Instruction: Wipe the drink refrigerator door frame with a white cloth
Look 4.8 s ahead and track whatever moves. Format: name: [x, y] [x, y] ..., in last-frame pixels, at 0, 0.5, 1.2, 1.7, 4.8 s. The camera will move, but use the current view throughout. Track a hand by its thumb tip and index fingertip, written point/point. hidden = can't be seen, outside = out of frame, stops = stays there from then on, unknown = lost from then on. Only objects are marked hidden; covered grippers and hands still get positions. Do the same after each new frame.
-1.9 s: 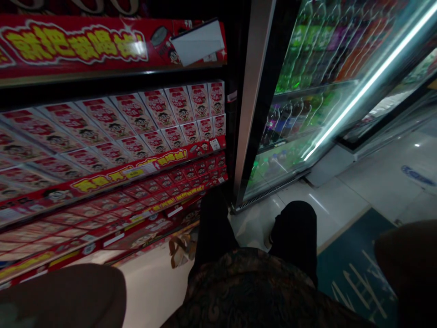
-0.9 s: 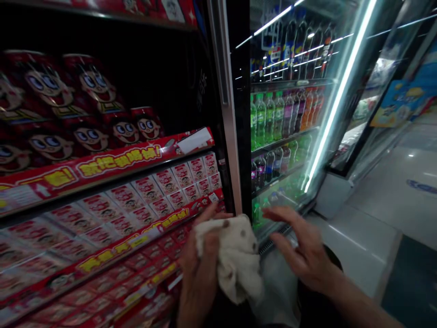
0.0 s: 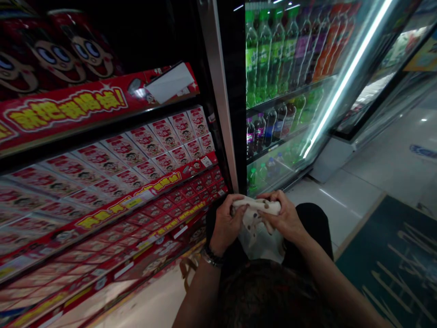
white cloth with brown dots: [255, 211] [248, 211] [263, 197] [252, 126] [238, 179]
left hand: [246, 206]/[244, 198] [239, 209]/[240, 208] [244, 210]/[239, 195] [233, 124]/[232, 122] [234, 177]/[226, 172]
right hand: [259, 211]/[271, 203] [250, 222]/[254, 204] [263, 191]/[257, 190] [244, 158]/[242, 130] [278, 202]/[276, 200]

